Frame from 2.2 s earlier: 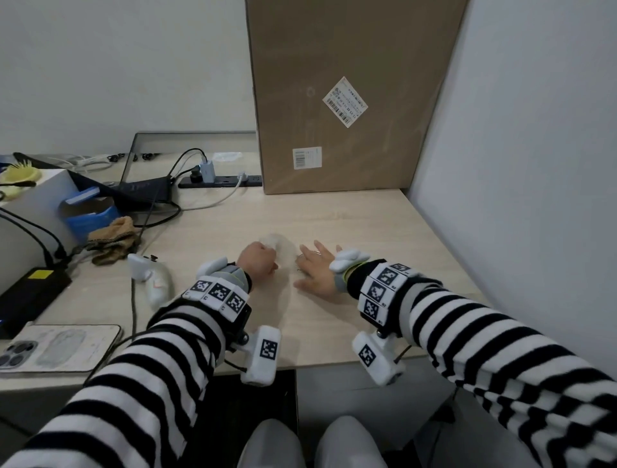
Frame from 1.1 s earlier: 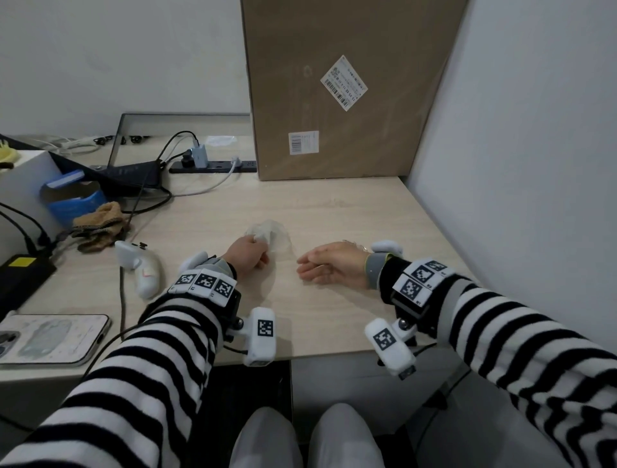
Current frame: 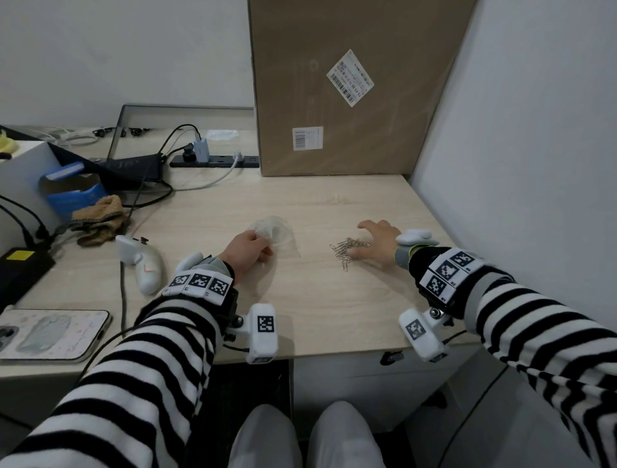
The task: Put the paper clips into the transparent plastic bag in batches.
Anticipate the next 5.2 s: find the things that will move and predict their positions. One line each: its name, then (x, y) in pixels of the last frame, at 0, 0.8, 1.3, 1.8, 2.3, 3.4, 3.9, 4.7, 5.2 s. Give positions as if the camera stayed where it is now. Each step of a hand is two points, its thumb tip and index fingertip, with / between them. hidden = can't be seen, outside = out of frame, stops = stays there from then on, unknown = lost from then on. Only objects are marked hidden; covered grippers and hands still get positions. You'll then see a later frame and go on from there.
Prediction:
transparent plastic bag: (274, 233) (283, 233) (297, 244) (302, 242) stops
bunch of metal paper clips: (347, 251) (351, 250) (339, 179) (329, 201) (331, 213) (340, 253) (336, 250) (343, 252) (336, 249)
left hand: (266, 241)/(269, 248) (278, 232)/(278, 239) (319, 202)/(323, 210) (311, 206)/(316, 210) (327, 203)/(330, 209) (286, 223)/(291, 229) (287, 258)/(291, 266) (286, 252)/(290, 262) (287, 252)/(290, 261)
right hand: (348, 252)/(360, 231) (354, 235)/(357, 233) (335, 177)/(337, 175) (330, 201)/(332, 199) (328, 204)/(326, 195) (345, 246)/(347, 261) (346, 247)/(342, 252) (350, 234)/(357, 238) (332, 260)/(339, 247)

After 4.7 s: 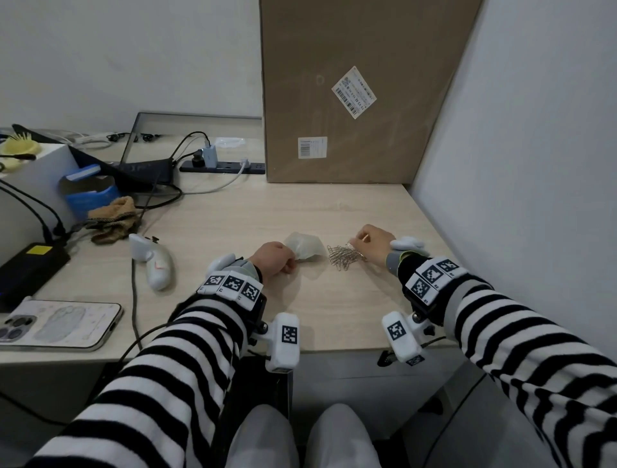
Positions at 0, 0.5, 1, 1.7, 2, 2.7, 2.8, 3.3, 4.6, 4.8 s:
transparent plastic bag: (305, 247) (305, 245) (307, 244) (318, 246) (321, 247) (288, 207) (279, 213) (276, 240) stops
bunch of metal paper clips: (343, 256) (336, 253) (343, 258) (331, 219) (335, 227) (345, 260) (345, 260) (340, 259) (330, 261) (337, 258)
left hand: (289, 254)/(293, 264) (290, 254)/(293, 263) (292, 255)/(296, 263) (313, 224)/(318, 229) (321, 225)/(324, 231) (275, 170)/(281, 174) (269, 173)/(274, 177) (287, 245)/(291, 249) stops
right hand: (350, 239)/(357, 243) (333, 264)/(340, 251) (342, 252)/(347, 250) (329, 222)/(335, 217) (333, 219)/(332, 215) (358, 208)/(357, 219) (368, 229)/(370, 238) (358, 256)/(349, 264) (333, 253)/(328, 245) (327, 267)/(338, 246)

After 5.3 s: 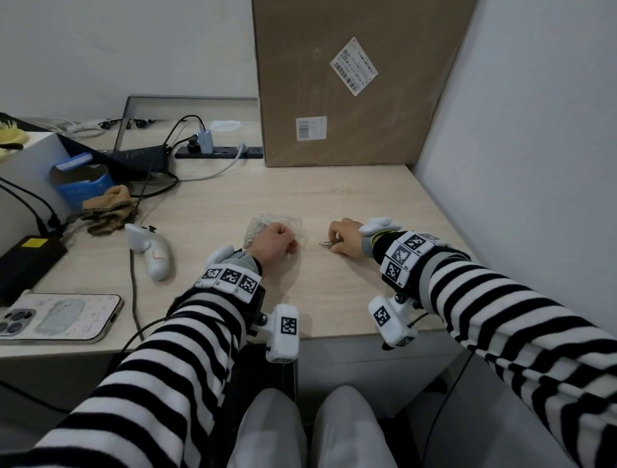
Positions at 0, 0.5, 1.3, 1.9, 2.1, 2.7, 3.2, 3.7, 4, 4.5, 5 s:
transparent plastic bag: (275, 228) (275, 227) (289, 230) (291, 230) (293, 230) (294, 233) (303, 234) (299, 238) (299, 239) (302, 234) (306, 237)
bunch of metal paper clips: (329, 244) (333, 247) (318, 164) (306, 188) (305, 190) (339, 249) (336, 244) (332, 243) (331, 244) (333, 243) (334, 184)
left hand: (289, 234)/(292, 239) (289, 232)/(293, 236) (304, 188)/(308, 193) (299, 190)/(304, 194) (299, 191)/(305, 194) (312, 198)/(309, 207) (293, 232)/(296, 237) (292, 245)/(291, 247) (293, 245)/(293, 246) (292, 237)/(295, 237) (314, 211)/(313, 213)
right hand: (332, 249)/(334, 242) (328, 243)/(336, 241) (316, 154)/(317, 154) (309, 192)/(309, 192) (307, 194)/(303, 187) (315, 196)/(317, 203) (337, 263)/(342, 238) (339, 249)/(338, 236) (341, 243)/(339, 240) (344, 240)/(344, 240) (331, 188)/(331, 184)

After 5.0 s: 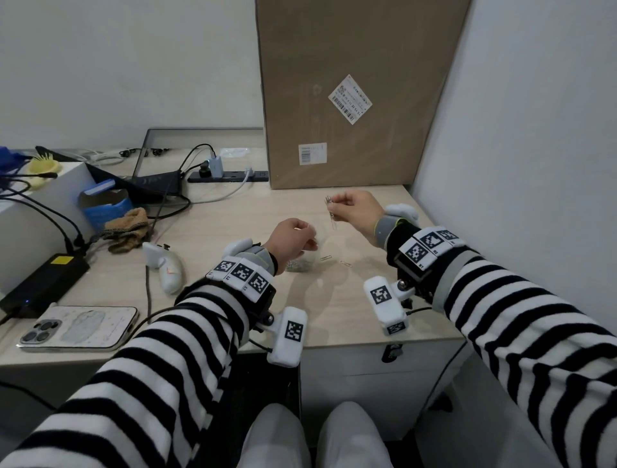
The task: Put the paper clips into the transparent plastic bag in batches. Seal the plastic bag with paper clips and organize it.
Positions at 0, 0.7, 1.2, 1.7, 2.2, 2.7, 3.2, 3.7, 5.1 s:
transparent plastic bag: (307, 253) (306, 254) (303, 253) (297, 255) (297, 254) (304, 255) (296, 251) (319, 246) (322, 246)
bunch of metal paper clips: (330, 204) (316, 232) (347, 264) (330, 259) (319, 238) (306, 212) (311, 242) (317, 278) (321, 272)
left hand: (313, 228)/(312, 231) (308, 230)/(310, 233) (292, 241)/(295, 246) (280, 252)/(282, 258) (282, 249)/(282, 255) (301, 237)/(301, 240) (302, 224)/(304, 228) (311, 198)/(319, 195) (303, 209)/(298, 200)
right hand: (329, 207)/(329, 204) (319, 227)/(318, 226) (349, 268)/(355, 264) (340, 260)/(340, 263) (329, 255)/(329, 262) (307, 219)/(311, 216) (315, 232)/(311, 233) (318, 206)/(321, 209) (342, 213)/(349, 197)

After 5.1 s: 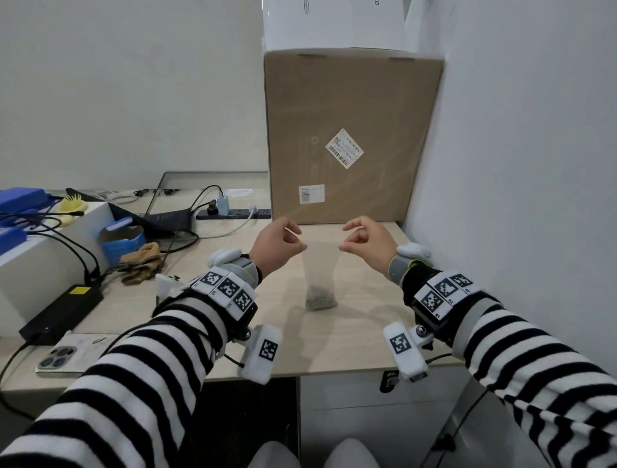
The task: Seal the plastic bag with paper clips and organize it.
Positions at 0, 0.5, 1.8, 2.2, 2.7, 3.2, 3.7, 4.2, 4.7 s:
transparent plastic bag: (321, 276) (321, 275) (326, 277) (328, 277) (338, 260) (357, 231) (356, 250) stops
bunch of metal paper clips: (320, 298) (320, 297) (326, 297) (327, 297) (335, 282) (355, 234) (354, 242) stops
left hand: (304, 243)/(299, 234) (300, 242)/(295, 227) (325, 244)/(315, 231) (327, 243)/(316, 229) (330, 230)/(323, 217) (346, 224)/(353, 225) (359, 284)/(351, 283) (363, 281)/(357, 281) (365, 283)/(361, 278)
right hand: (339, 246)/(344, 232) (339, 241)/(348, 231) (328, 246)/(333, 246) (332, 246)/(338, 247) (349, 231)/(353, 233) (372, 228)/(368, 227) (375, 279)/(371, 279) unknown

